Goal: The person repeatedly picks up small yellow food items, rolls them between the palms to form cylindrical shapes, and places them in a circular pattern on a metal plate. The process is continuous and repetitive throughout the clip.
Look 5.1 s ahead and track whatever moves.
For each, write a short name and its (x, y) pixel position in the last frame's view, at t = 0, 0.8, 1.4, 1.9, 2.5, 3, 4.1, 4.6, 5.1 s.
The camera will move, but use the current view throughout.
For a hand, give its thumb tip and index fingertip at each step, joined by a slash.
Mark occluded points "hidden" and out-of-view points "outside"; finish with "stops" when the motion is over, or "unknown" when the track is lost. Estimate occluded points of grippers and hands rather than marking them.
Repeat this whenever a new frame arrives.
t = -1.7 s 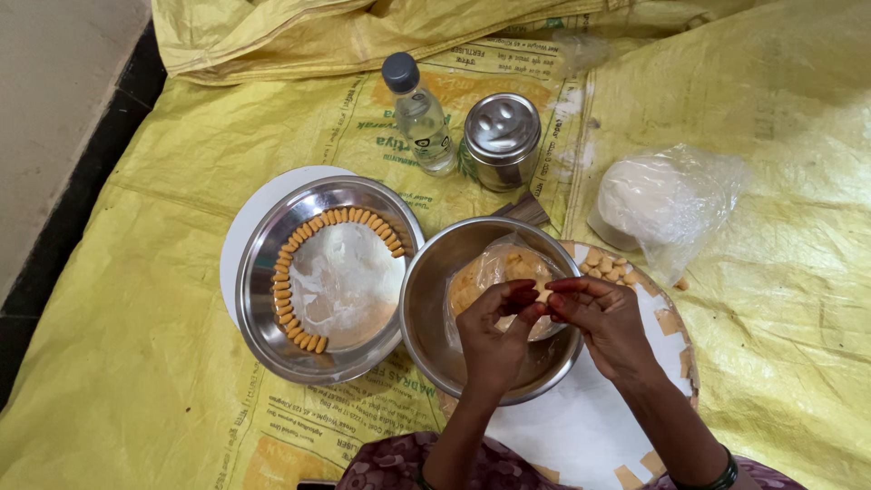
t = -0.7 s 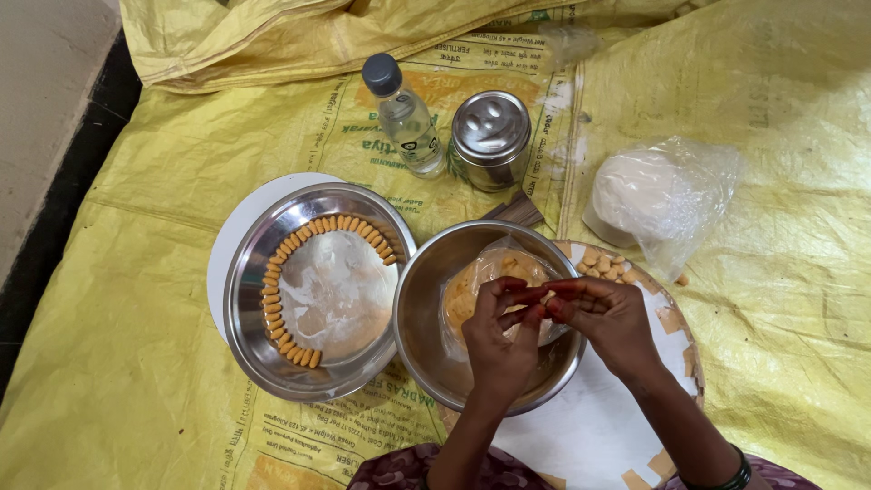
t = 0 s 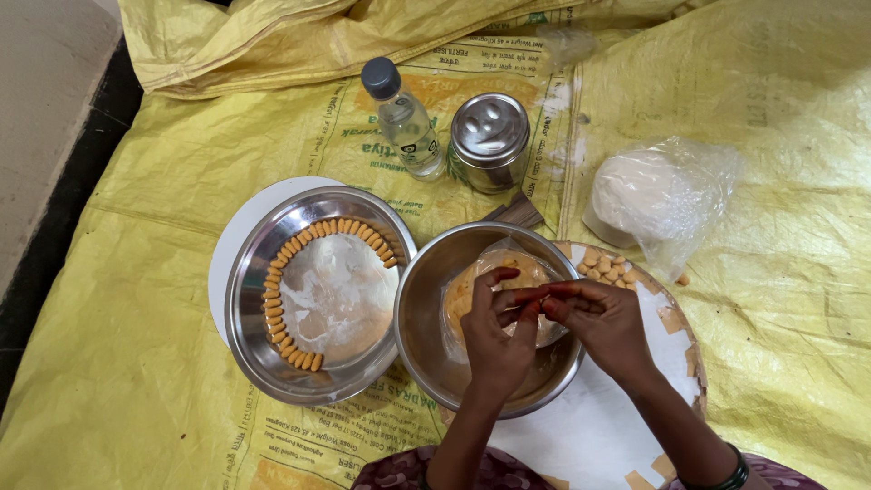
small yellow dough piece: (544, 301) (543, 295) hidden hidden hidden hidden hidden (500, 298) hidden
left hand: (536, 305)/(515, 272) (540, 301)/(508, 265) (469, 268)/(514, 232) (435, 275)/(495, 228) stops
right hand: (551, 307)/(545, 291) (553, 302)/(551, 284) (529, 319)/(523, 295) (520, 344)/(505, 308) (512, 349)/(499, 317) (515, 335)/(506, 295) (509, 347)/(491, 317) (517, 326)/(512, 287) (506, 345)/(492, 308)

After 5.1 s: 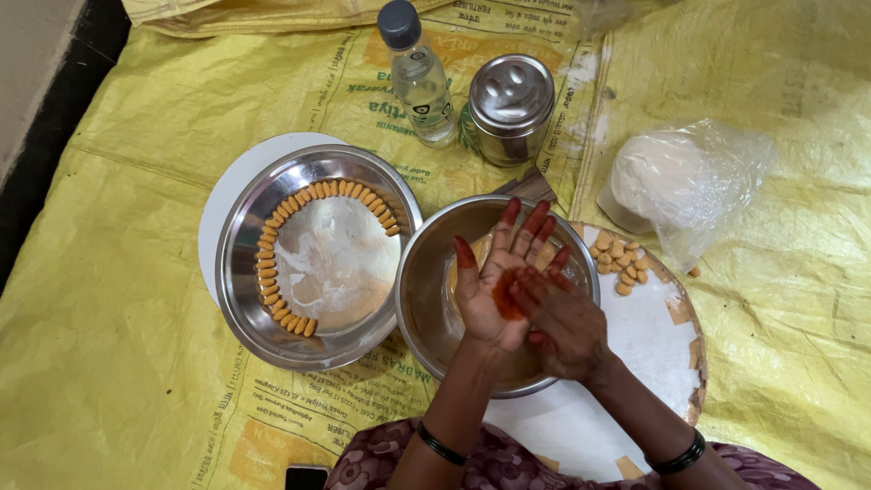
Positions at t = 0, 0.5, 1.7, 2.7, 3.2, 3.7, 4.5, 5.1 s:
small yellow dough piece: hidden hidden hidden (509, 295) (514, 292) (520, 289) (507, 296) (557, 276)
left hand: (456, 241)/(523, 200) (459, 241)/(524, 203) (460, 243)/(527, 201) (452, 237)/(518, 198) (453, 238)/(521, 197) (442, 238)/(510, 196) (441, 235)/(509, 192) (478, 230)/(515, 195)
right hand: (526, 325)/(512, 286) (534, 321)/(527, 273) (527, 333)/(522, 277) (526, 332)/(518, 281) (518, 338)/(504, 289) (541, 315)/(525, 273) (518, 322)/(511, 288) (560, 289)/(564, 270)

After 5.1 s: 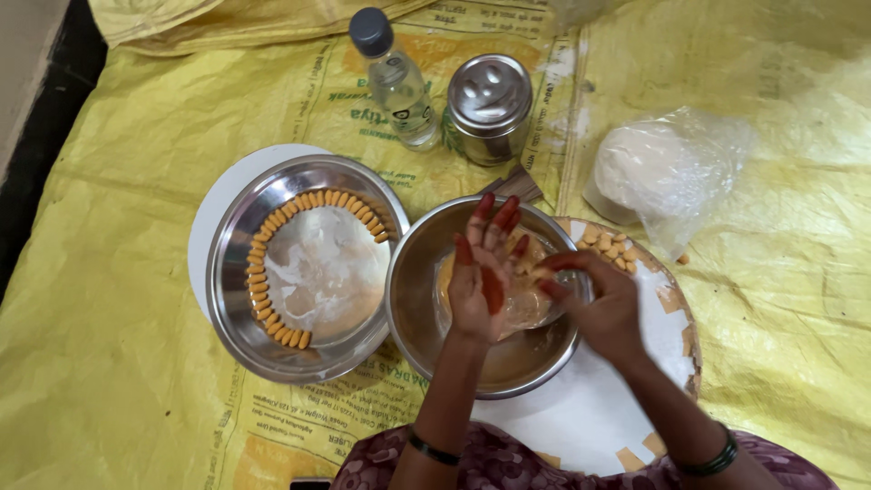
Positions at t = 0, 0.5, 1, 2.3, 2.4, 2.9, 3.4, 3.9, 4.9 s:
small yellow dough piece: (540, 274) (623, 247) hidden hidden hidden hidden hidden hidden hidden
left hand: (455, 233)/(492, 195) (519, 256)/(513, 226) (519, 288)/(514, 253) (526, 310)/(514, 252) (527, 311)/(515, 251) (527, 309)/(515, 250) (529, 266)/(535, 248) (533, 261)/(539, 246) (537, 265)/(540, 252)
right hand: (543, 286)/(547, 267) (628, 247)/(620, 237) (609, 244)/(602, 234) (539, 277)/(530, 268) (539, 277)/(530, 267) (538, 273)/(533, 265) (557, 265)/(549, 248) (560, 268)/(550, 250) (552, 269)/(549, 248)

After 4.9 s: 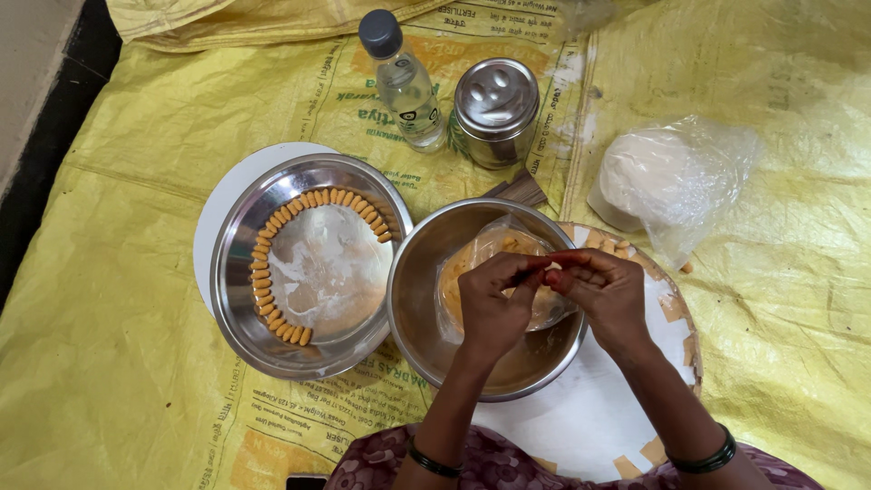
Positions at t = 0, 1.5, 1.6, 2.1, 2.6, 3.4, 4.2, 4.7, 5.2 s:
small yellow dough piece: (554, 267) (566, 277) (577, 260) (571, 272) (576, 266) (565, 267) (557, 270) stops
left hand: (539, 272)/(543, 259) (537, 278)/(522, 256) (535, 271)/(520, 255) (523, 297)/(525, 288) (538, 274)/(544, 259) (548, 277)/(555, 260) (544, 265)/(543, 247) (552, 270)/(531, 246) (547, 272)/(522, 233)
right hand: (554, 276)/(552, 256) (557, 275)/(558, 271) (568, 265)/(564, 256) (572, 270)/(565, 259) (579, 266)/(570, 253) (570, 278)/(564, 258) (564, 279)/(562, 260) (562, 285)/(559, 262) (571, 274)/(560, 263)

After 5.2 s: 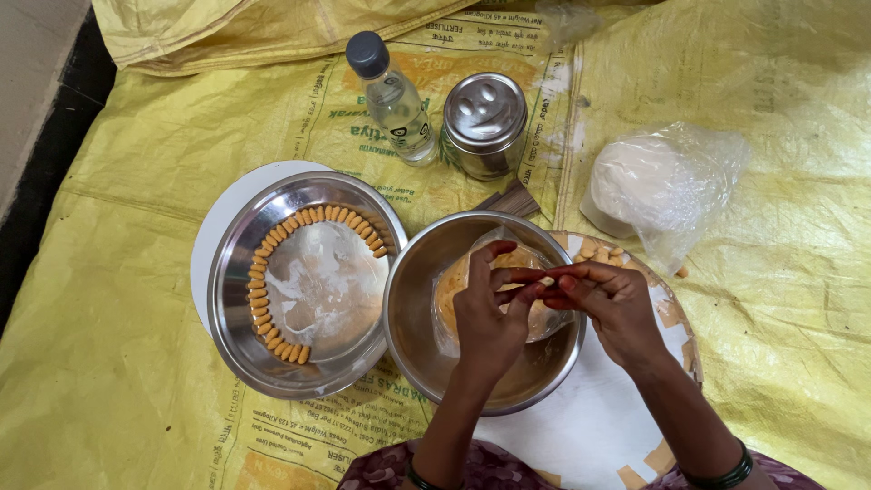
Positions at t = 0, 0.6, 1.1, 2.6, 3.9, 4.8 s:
left hand: (540, 283)/(513, 245) (542, 283)/(510, 245) (544, 286)/(519, 248) (542, 287)/(521, 251) (544, 286)/(524, 249) (435, 277)/(497, 225)
right hand: (564, 284)/(553, 273) (557, 287)/(554, 271) (562, 287)/(557, 269) (560, 288)/(552, 275) (560, 287)/(558, 270) (529, 349)/(511, 297)

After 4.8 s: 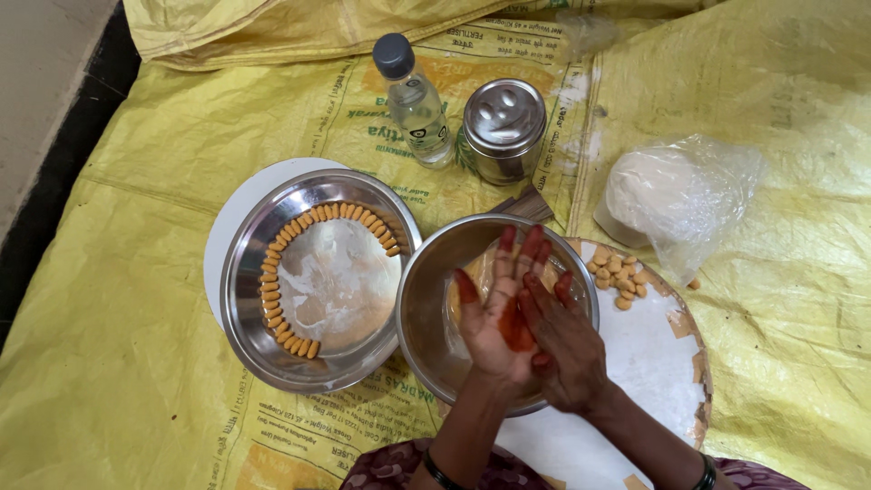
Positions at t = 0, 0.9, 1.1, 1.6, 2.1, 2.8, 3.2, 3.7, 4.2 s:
right hand: (543, 351)/(525, 298) (530, 356)/(508, 313) (533, 347)/(522, 301) (531, 352)/(513, 310) (534, 339)/(521, 299) (526, 353)/(511, 313) (533, 345)/(517, 309) (529, 345)/(514, 309) (523, 346)/(510, 301)

